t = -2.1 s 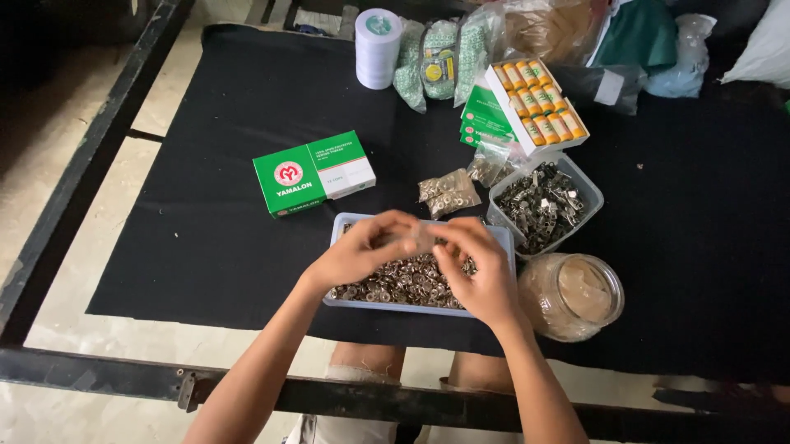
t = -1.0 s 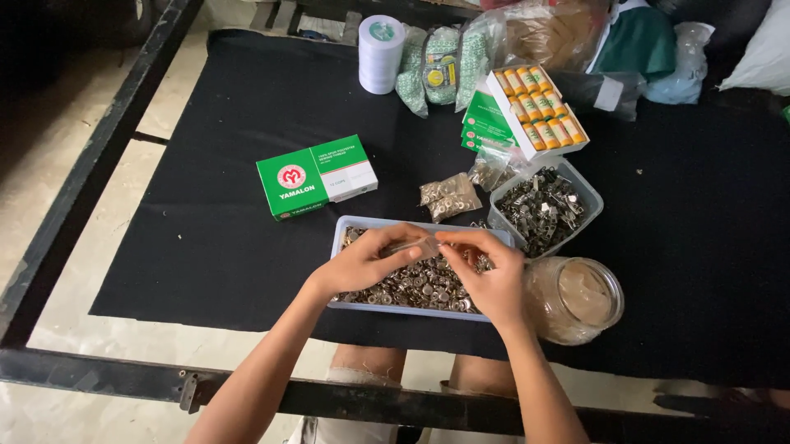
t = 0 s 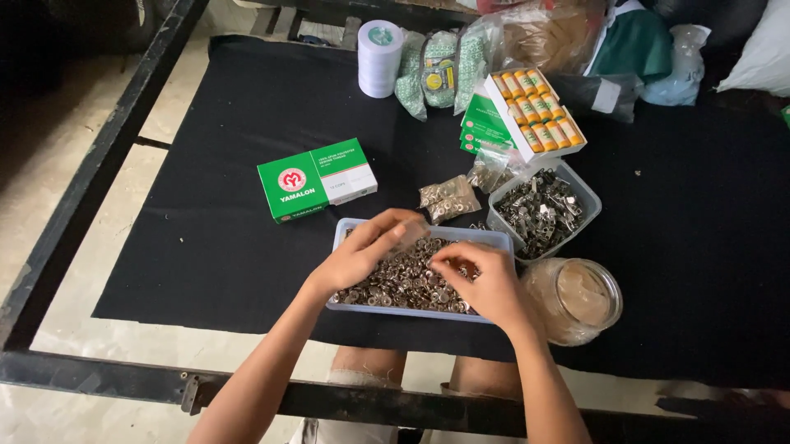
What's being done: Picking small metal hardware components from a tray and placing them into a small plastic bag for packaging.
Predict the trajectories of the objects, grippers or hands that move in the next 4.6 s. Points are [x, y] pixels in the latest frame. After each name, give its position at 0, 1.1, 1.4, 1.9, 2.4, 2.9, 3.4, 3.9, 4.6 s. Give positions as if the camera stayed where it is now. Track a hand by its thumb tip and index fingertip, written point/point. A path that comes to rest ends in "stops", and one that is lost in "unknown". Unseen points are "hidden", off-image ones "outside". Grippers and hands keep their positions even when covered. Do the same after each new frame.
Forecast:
small clear plastic bag: [405, 234] [398, 257] [401, 262] [402, 252] [404, 260] [391, 233] [386, 233] [406, 237] [414, 251]
left hand: [401, 223]/[422, 220] [425, 273]/[427, 257] [424, 273]/[425, 259] [420, 263]/[430, 244] [431, 277]/[430, 256] [394, 217]/[412, 214] [380, 208]/[411, 217] [415, 239]/[423, 227] [425, 267]/[427, 246]
right hand: [434, 264]/[431, 261] [422, 264]/[422, 256] [421, 267]/[420, 256] [441, 247]/[435, 239] [428, 257]/[427, 250] [422, 274]/[423, 256] [435, 292]/[432, 276] [441, 265]/[438, 251] [440, 253]/[434, 242]

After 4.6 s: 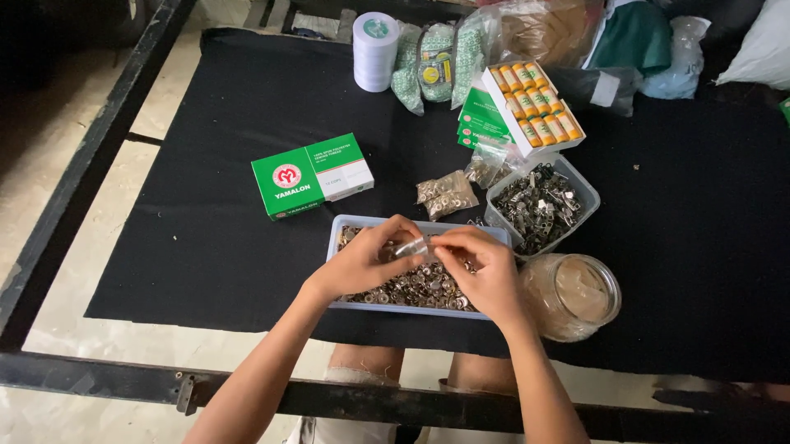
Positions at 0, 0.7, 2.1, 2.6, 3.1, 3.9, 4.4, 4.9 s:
small clear plastic bag: [411, 249] [394, 232] [420, 249] [452, 184] [441, 196] stops
left hand: [422, 266]/[424, 245] [407, 243]/[412, 235] [424, 276]/[425, 251] [404, 226]/[407, 216] [421, 287]/[417, 249] [418, 260]/[418, 253] [415, 248]/[416, 210] [406, 233]/[405, 229]
right hand: [438, 252]/[431, 240] [437, 265]/[432, 258] [434, 254]/[432, 243] [462, 185]/[461, 178] [463, 208]/[463, 200] [559, 277]/[563, 292] [437, 261]/[433, 231] [447, 241]/[445, 236]

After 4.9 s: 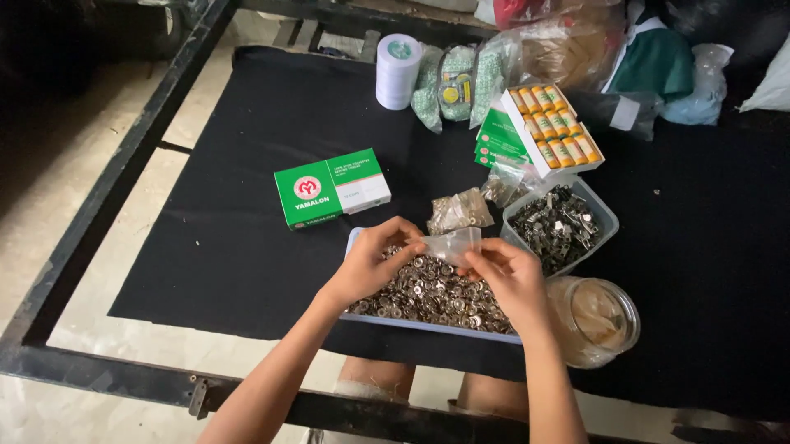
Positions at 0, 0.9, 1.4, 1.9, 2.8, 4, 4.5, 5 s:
small clear plastic bag: [449, 245] [440, 262] [446, 276] [441, 269] [420, 274] [424, 264] [418, 254] [422, 257]
left hand: [424, 248]/[422, 244] [422, 264]/[433, 225] [432, 266]/[440, 246] [426, 259]/[432, 267] [407, 229]/[425, 254] [440, 277]/[447, 263] [432, 260]/[440, 249] [430, 266]/[439, 257]
right hand: [464, 258]/[462, 253] [453, 266]/[455, 254] [450, 269]/[449, 266] [444, 268]/[441, 260] [446, 271]/[449, 269] [444, 291]/[439, 283] [448, 278]/[444, 248] [436, 291]/[439, 266]

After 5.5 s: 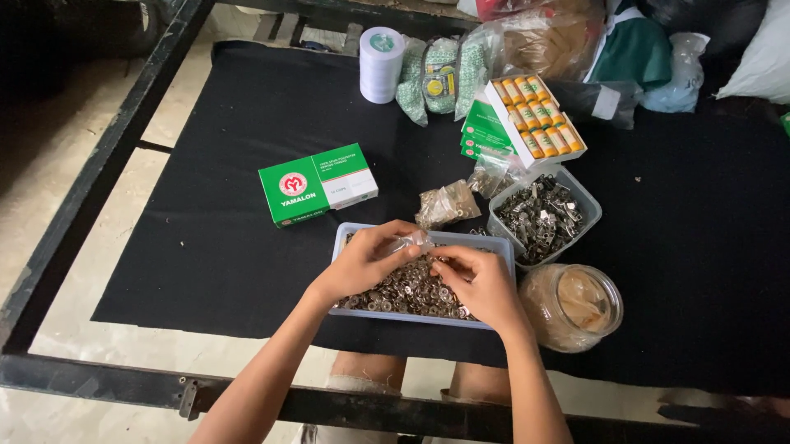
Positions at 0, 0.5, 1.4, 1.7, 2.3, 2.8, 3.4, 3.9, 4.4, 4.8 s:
small clear plastic bag: [409, 243] [409, 246] [415, 248] [408, 246] [393, 237] [403, 238] [409, 247] [406, 240] [409, 252] [406, 243]
left hand: [418, 248]/[426, 238] [420, 265]/[424, 236] [422, 263]/[426, 239] [422, 259]/[423, 237] [392, 216]/[413, 222] [418, 251]/[422, 227] [423, 260]/[426, 245] [415, 247]/[420, 237] [413, 242]/[422, 248] [412, 240]/[418, 244]
right hand: [436, 265]/[427, 250] [444, 266]/[433, 245] [445, 258]/[442, 243] [451, 259]/[443, 243] [446, 261]/[430, 252] [445, 261]/[433, 253] [434, 272]/[431, 265] [434, 265]/[433, 250] [426, 284]/[429, 266] [436, 262]/[425, 252]

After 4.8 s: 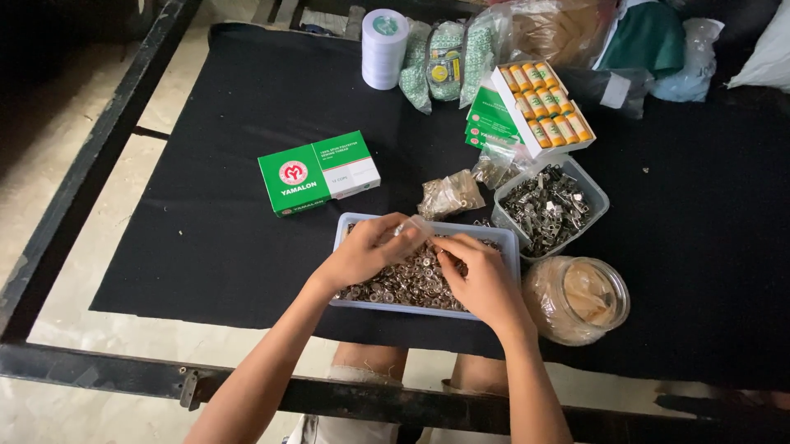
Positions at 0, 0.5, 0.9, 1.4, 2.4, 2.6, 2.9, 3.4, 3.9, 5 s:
small clear plastic bag: [409, 234] [408, 253] [409, 253] [420, 244] [416, 237] [416, 238] [417, 240] [416, 244] [420, 250] [415, 240]
left hand: [415, 232]/[421, 236] [417, 279]/[430, 239] [414, 269]/[429, 244] [417, 246]/[433, 246] [421, 244]/[414, 234] [421, 245]/[419, 239] [424, 249]/[425, 236] [427, 253]/[430, 235] [433, 270]/[434, 236] [419, 247]/[427, 235]
right hand: [439, 254]/[427, 244] [426, 287]/[427, 277] [432, 295]/[427, 286] [441, 265]/[435, 258] [438, 266]/[437, 253] [435, 271]/[440, 261] [442, 275]/[441, 265] [441, 268]/[439, 263] [453, 253]/[451, 247] [432, 274]/[432, 251]

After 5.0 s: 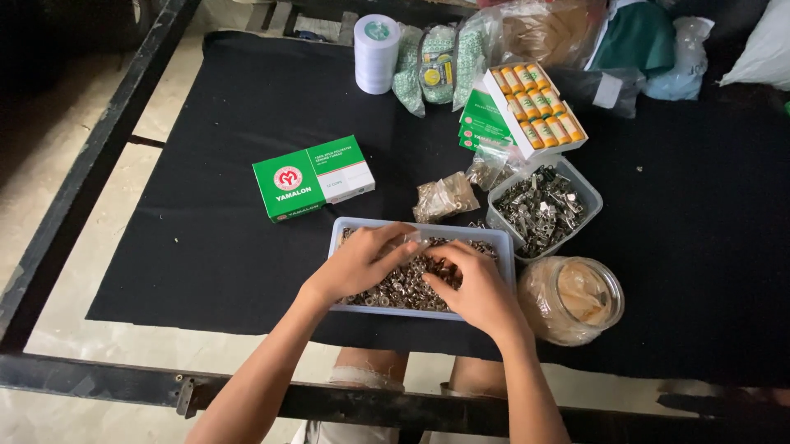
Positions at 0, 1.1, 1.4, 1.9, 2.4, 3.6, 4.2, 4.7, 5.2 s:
left hand: [414, 249]/[422, 237] [414, 244]/[423, 239] [420, 254]/[427, 235] [429, 273]/[433, 246] [419, 250]/[420, 241] [410, 236]/[423, 238] [411, 238]/[422, 247] [404, 231]/[418, 231] [416, 284]/[421, 243]
right hand: [427, 277]/[428, 253] [429, 275]/[424, 266] [430, 267]/[429, 263] [439, 253]/[434, 249] [421, 271]/[429, 256] [432, 271]/[423, 257] [422, 280]/[418, 273] [422, 281]/[419, 269] [427, 276]/[423, 270]

